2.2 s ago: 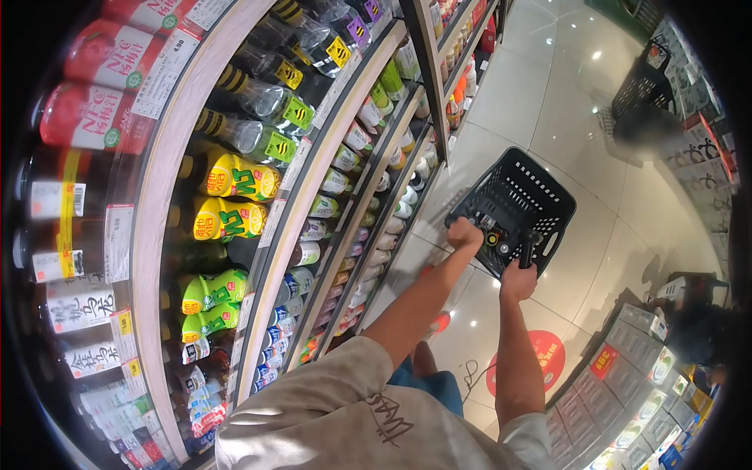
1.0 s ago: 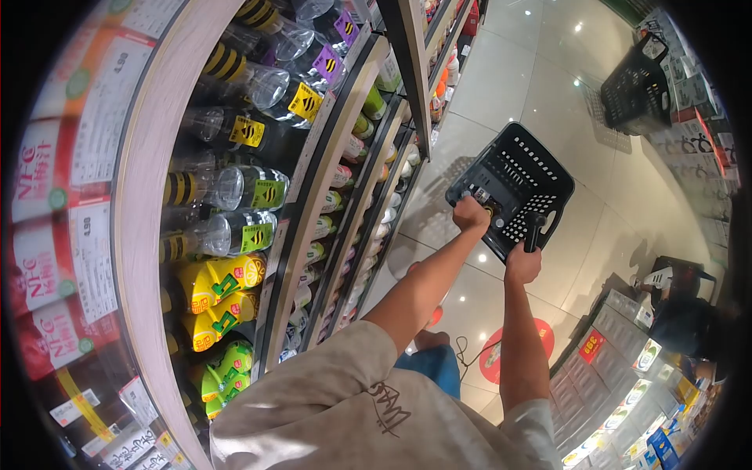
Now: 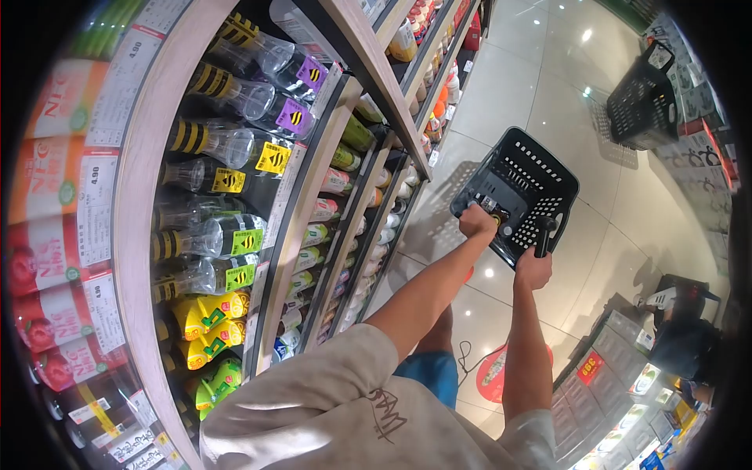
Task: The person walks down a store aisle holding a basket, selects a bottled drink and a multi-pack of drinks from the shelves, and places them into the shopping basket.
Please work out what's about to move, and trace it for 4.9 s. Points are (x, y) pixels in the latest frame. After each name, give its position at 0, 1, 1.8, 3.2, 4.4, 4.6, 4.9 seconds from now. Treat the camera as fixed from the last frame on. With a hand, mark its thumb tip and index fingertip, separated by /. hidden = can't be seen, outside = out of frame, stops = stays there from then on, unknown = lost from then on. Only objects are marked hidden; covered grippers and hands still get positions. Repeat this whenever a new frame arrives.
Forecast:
black wheeled shopping basket: (517, 196) (543, 156) (556, 143) (557, 113) (555, 93) (556, 91) (558, 83)
black corded handheld scanner: (544, 235) (568, 195) (576, 178) (584, 143) (589, 119) stops
left hand: (485, 215)/(478, 214) (509, 178)/(505, 178) (517, 168)/(511, 167) (530, 133)/(522, 133) (537, 109)/(530, 109) (538, 111)/(530, 110) (539, 108)/(536, 109)
right hand: (535, 247)/(539, 254) (562, 206)/(566, 214) (569, 193)/(575, 198) (580, 156)/(587, 161) (585, 128)/(589, 135) (585, 128)/(589, 135) (587, 123)/(593, 130)

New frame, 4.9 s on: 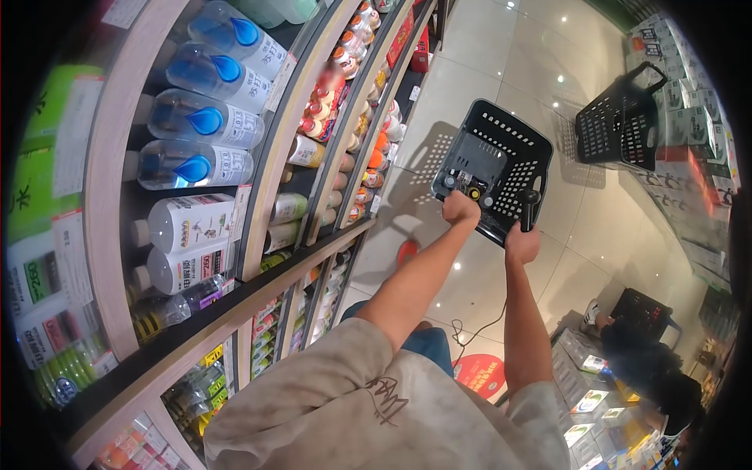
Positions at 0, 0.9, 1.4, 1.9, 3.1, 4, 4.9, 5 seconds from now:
black wheeled shopping basket: (495, 168) (510, 144) (518, 128) (528, 105) (541, 76) (535, 60) (532, 42) (532, 40)
black corded handheld scanner: (529, 209) (539, 182) (549, 164) (558, 139) (568, 103) (570, 84) (567, 63) (567, 61)
left hand: (466, 202)/(461, 202) (481, 167)/(472, 165) (490, 152)/(482, 151) (498, 129)/(494, 129) (515, 100)/(508, 101) (519, 85)/(515, 87) (520, 63)/(513, 64) (520, 61)/(513, 62)
right hand: (520, 222)/(527, 227) (531, 194)/(537, 200) (543, 175)/(548, 181) (553, 150)/(558, 156) (566, 115)/(572, 121) (568, 93)/(575, 99) (566, 70)/(572, 76) (565, 68)/(572, 74)

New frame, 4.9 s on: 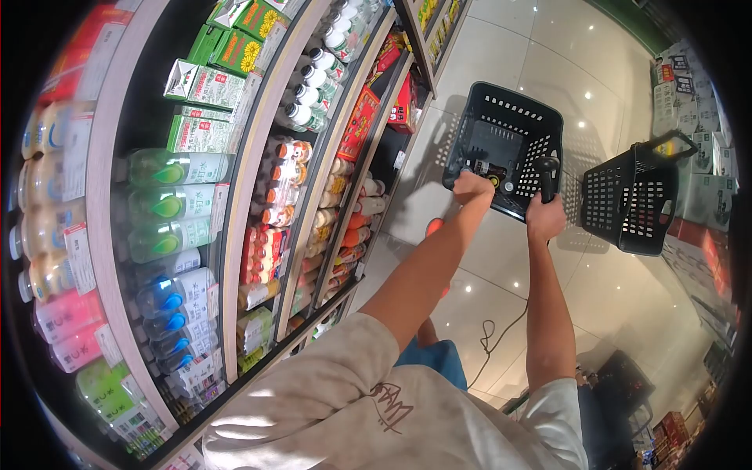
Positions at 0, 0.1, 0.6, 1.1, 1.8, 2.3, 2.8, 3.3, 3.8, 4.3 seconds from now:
black wheeled shopping basket: (504, 147) (505, 144) (506, 128) (509, 103) (507, 81) (509, 77) (514, 67) (525, 70) stops
black corded handheld scanner: (548, 179) (548, 176) (551, 156) (550, 131) (545, 112) (544, 109) (545, 102) (534, 114) (518, 119) (516, 129)
left hand: (480, 182)/(472, 181) (481, 179)/(473, 178) (482, 161)/(475, 161) (485, 133)/(478, 134) (478, 111)/(475, 112) (478, 108)/(475, 109) (480, 104)/(477, 106) (482, 124)/(479, 127) (487, 115)/(479, 116) (322, 97)/(296, 106)
right hand: (540, 193)/(550, 197) (541, 189)/(551, 194) (545, 170)/(554, 175) (544, 145)/(553, 151) (539, 124)/(548, 133) (538, 122)/(549, 128) (542, 113)/(550, 121) (533, 129)/(544, 134) (524, 135)/(532, 137) (530, 129)/(535, 130)

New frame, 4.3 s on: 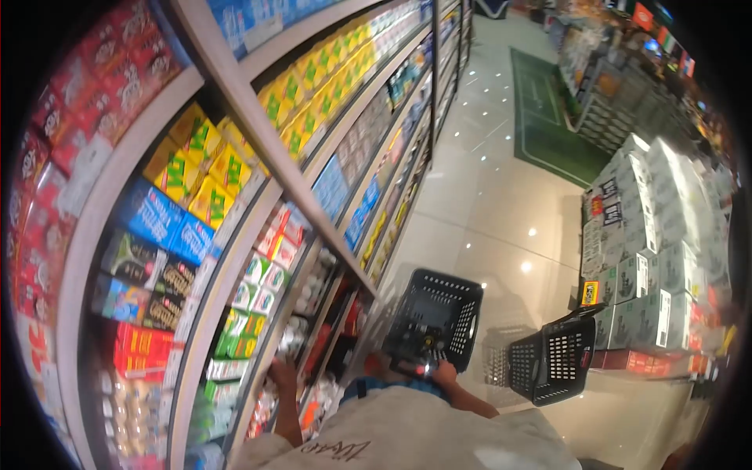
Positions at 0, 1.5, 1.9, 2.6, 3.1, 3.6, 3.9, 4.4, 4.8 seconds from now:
black wheeled shopping basket: (436, 321) (436, 319) (437, 319) (445, 304) stops
multi-pack of white AD milk bottles: hidden hidden (304, 344) (344, 358) (369, 364) (387, 366) (408, 359) (456, 351) (461, 353)
black corded handheld scanner: (421, 369) (416, 361) (406, 351) (406, 341) (428, 342) (448, 359) (468, 357) (500, 357) (493, 358)
left hand: (290, 355)/(273, 355) (313, 340)/(303, 329) (304, 359)/(292, 349) (336, 368)/(329, 355) (359, 366)/(365, 354) (344, 363)/(363, 357) (377, 361)/(391, 346) (436, 351)/(443, 342) (446, 351)/(446, 345)
right hand: (430, 369)/(436, 366) (414, 373)/(423, 367) (406, 366)/(413, 362) (396, 348)/(393, 344) (399, 362)/(402, 352) (416, 373)/(417, 364) (442, 365)/(438, 358) (483, 360)/(477, 355) (481, 356)/(473, 354)

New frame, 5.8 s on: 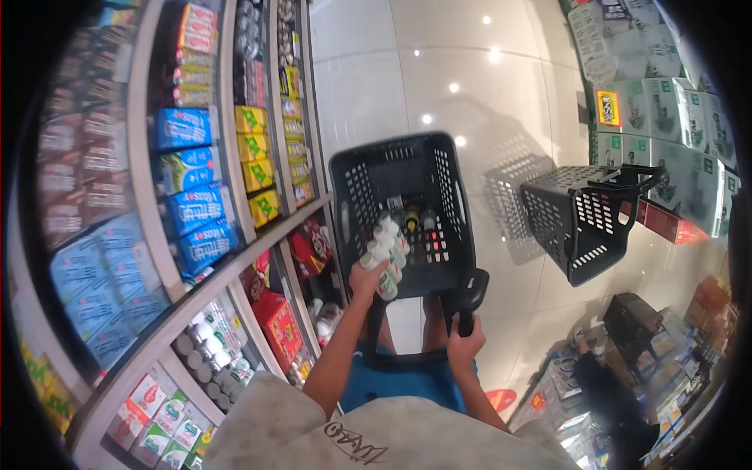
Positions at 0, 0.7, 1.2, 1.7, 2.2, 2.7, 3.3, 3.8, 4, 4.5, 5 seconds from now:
multi-pack of white AD milk bottles: (385, 255) (405, 187) (402, 179) (400, 178) (394, 182) stops
black corded handheld scanner: (470, 300) (472, 344) (484, 361) (494, 355) (455, 306) (437, 309) (434, 319) (435, 308) (438, 310) (424, 315) (426, 293)
left hand: (386, 262)/(374, 259) (406, 193)/(399, 188) (390, 178)/(388, 177) (381, 175)/(380, 175) (381, 251)/(378, 247) (393, 331)/(383, 323) (390, 333)/(373, 323) (376, 341)/(371, 333) (376, 343)/(373, 341) (362, 321)/(369, 319) (361, 305)/(364, 307)
right hand: (455, 320)/(460, 321) (455, 335)/(466, 332) (462, 335)/(471, 333) (458, 332)/(466, 330) (449, 327)/(457, 325) (437, 333)/(446, 322) (438, 340)/(447, 330) (438, 329)/(446, 319) (440, 331)/(449, 321) (437, 334)/(442, 321) (437, 316)/(445, 302)

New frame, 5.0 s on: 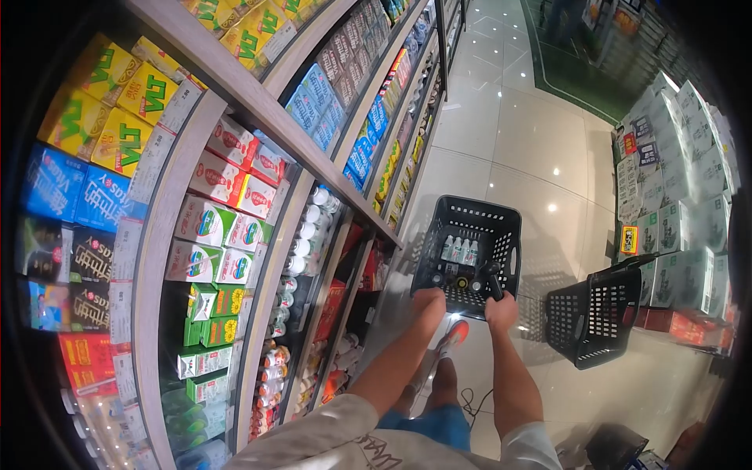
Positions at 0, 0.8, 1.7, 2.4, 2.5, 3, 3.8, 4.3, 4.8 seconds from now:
black wheeled shopping basket: (466, 255) (470, 226) (488, 188) (484, 168) (482, 162) (482, 145) (485, 126) (487, 114) (489, 102)
black corded handheld scanner: (492, 281) (498, 247) (499, 209) (501, 192) (499, 188) (498, 172) (512, 144) (514, 133) (519, 119)
left hand: (430, 292)/(429, 298) (440, 265)/(440, 270) (439, 214)/(433, 217) (443, 197)/(438, 199) (442, 193)/(439, 195) (442, 166)/(441, 170) (456, 149)/(457, 150) (460, 129)/(459, 134) (466, 118)/(465, 121)
right hand: (495, 300)/(501, 295) (502, 265)/(508, 261) (499, 228)/(505, 229) (501, 206)/(507, 208) (500, 201)/(506, 202) (497, 185)/(503, 187) (509, 156)/(515, 160) (512, 144)/(519, 147) (518, 128)/(524, 133)

